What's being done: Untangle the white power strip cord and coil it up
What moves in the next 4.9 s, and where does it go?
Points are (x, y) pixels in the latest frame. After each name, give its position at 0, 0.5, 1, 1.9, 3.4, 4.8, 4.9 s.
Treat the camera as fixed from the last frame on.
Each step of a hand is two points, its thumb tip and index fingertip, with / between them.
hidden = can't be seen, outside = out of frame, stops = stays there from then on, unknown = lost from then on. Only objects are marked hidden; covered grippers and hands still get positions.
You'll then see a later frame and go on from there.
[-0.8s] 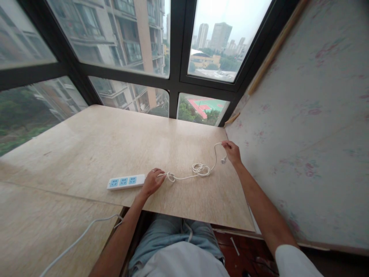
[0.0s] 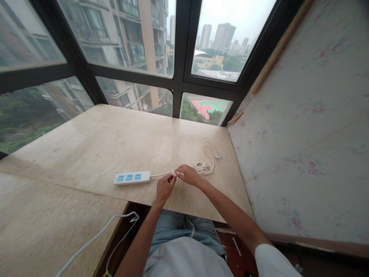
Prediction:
white power strip with cord: (173, 174) (175, 176) (176, 172) (177, 173) (178, 167) (187, 171) (188, 170)
left hand: (176, 177)/(177, 178) (177, 181)/(178, 182) (172, 174)/(173, 176) (176, 173)/(177, 177) (177, 167)/(177, 172) stops
right hand: (178, 174)/(175, 174) (177, 175)/(176, 176) (185, 173)/(185, 174) (180, 173)/(181, 173) (183, 170)/(185, 171) (198, 168)/(198, 169) (200, 167)/(200, 167)

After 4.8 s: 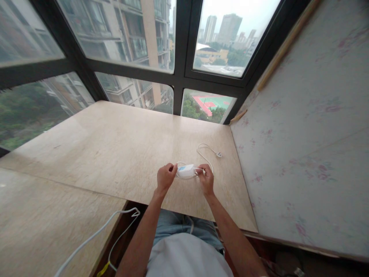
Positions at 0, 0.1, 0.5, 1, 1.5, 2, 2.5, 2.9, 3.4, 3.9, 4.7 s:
white power strip with cord: (186, 171) (187, 170) (190, 165) (189, 163) (188, 170) (214, 161) (198, 148) (172, 148) (161, 159) (158, 162) (177, 169)
left hand: (176, 165)/(175, 171) (175, 165)/(174, 171) (174, 165)/(173, 171) (171, 164)/(172, 171) (172, 165)/(173, 170) (167, 167)/(169, 171) (169, 177)/(170, 181) (164, 183)/(164, 178) stops
right hand: (197, 168)/(197, 170) (200, 167)/(199, 167) (209, 164)/(207, 163) (210, 160)/(207, 158) (193, 178)/(188, 167) (220, 163)/(229, 153) (202, 147)/(205, 139) (168, 145)/(172, 134) (146, 151)/(150, 144) (145, 149)/(147, 143) (206, 163)/(205, 161)

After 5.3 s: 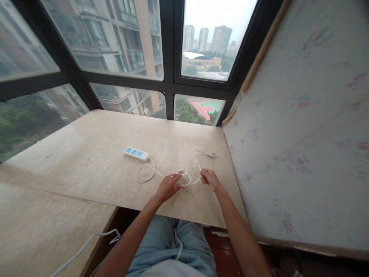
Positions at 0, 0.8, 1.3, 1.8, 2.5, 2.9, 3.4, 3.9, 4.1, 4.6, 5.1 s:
white power strip with cord: (181, 177) (182, 182) (184, 185) (182, 187) (184, 184) (179, 187) (183, 183) (178, 187) (183, 183) (177, 187) (182, 181)
left hand: (180, 186)/(183, 177) (176, 186)/(171, 193) (180, 187)/(175, 196) (177, 190)/(175, 190) (184, 189)/(185, 191) (174, 197)/(176, 197) (184, 188)/(185, 190) (172, 199)/(173, 196) (184, 191)/(182, 186) (152, 199)/(153, 204) (186, 192)/(183, 194)
right hand: (200, 173)/(202, 175) (207, 168)/(210, 170) (193, 181)/(195, 181) (190, 185)/(190, 190) (191, 183)/(190, 187) (192, 182)/(192, 187) (188, 183)/(188, 187) (192, 181)/(192, 185) (190, 181)/(190, 185) (196, 180)/(195, 183) (189, 180)/(189, 184)

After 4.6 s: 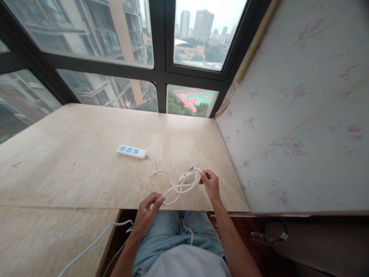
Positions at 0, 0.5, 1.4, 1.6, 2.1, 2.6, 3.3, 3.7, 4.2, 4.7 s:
white power strip with cord: (184, 181) (189, 174) (177, 182) (179, 180) (194, 180) (204, 190) (197, 163) (181, 163) (162, 170) (160, 175)
left hand: (163, 196)/(163, 201) (196, 184)/(192, 186) (133, 173)/(137, 172) (136, 171)/(140, 169) (183, 165)/(187, 163) (205, 159)/(205, 155) (171, 165)/(173, 166) (137, 169)/(140, 169) (122, 173)/(125, 174) (129, 183)/(131, 172)
right hand: (201, 172)/(200, 175) (196, 173)/(196, 176) (206, 169)/(206, 172) (206, 167)/(203, 168) (195, 195)/(191, 183) (225, 164)/(219, 166) (233, 140)/(234, 141) (223, 141)/(221, 141) (210, 157)/(211, 156) (210, 168)/(216, 158)

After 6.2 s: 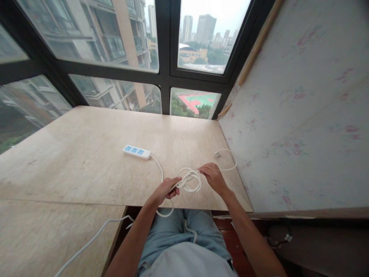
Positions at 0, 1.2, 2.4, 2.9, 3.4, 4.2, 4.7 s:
white power strip with cord: (187, 179) (205, 189) (207, 186) (210, 183) (210, 178) (210, 177) (206, 172)
left hand: (181, 177)/(178, 193) (199, 186)/(198, 188) (196, 184)/(197, 181) (201, 185)/(200, 182) (207, 184)/(208, 176) (203, 176)/(205, 175) (198, 176)/(193, 167)
right hand: (200, 172)/(196, 171) (214, 190)/(211, 186) (217, 195)/(216, 191) (219, 192)/(218, 186) (215, 183)/(218, 180) (213, 174)/(211, 171) (215, 172)/(214, 170)

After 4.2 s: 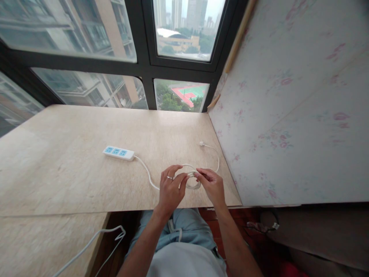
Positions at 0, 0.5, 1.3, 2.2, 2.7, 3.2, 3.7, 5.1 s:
white power strip with cord: (191, 178) (188, 173) (187, 179) (192, 173) (189, 167) (189, 168) (187, 171) (168, 168)
left hand: (186, 177)/(188, 175) (180, 177)/(176, 167) (178, 176)/(179, 179) (196, 186)/(189, 180) (184, 172)/(184, 177) (185, 170)/(187, 176) (180, 171)/(183, 177) (168, 170)/(170, 178)
right hand: (196, 174)/(195, 170) (198, 171)/(198, 168) (211, 187)/(209, 185) (196, 170)/(192, 168) (212, 163)/(210, 161) (212, 168)/(212, 160) (196, 162)/(194, 164) (172, 170)/(174, 172)

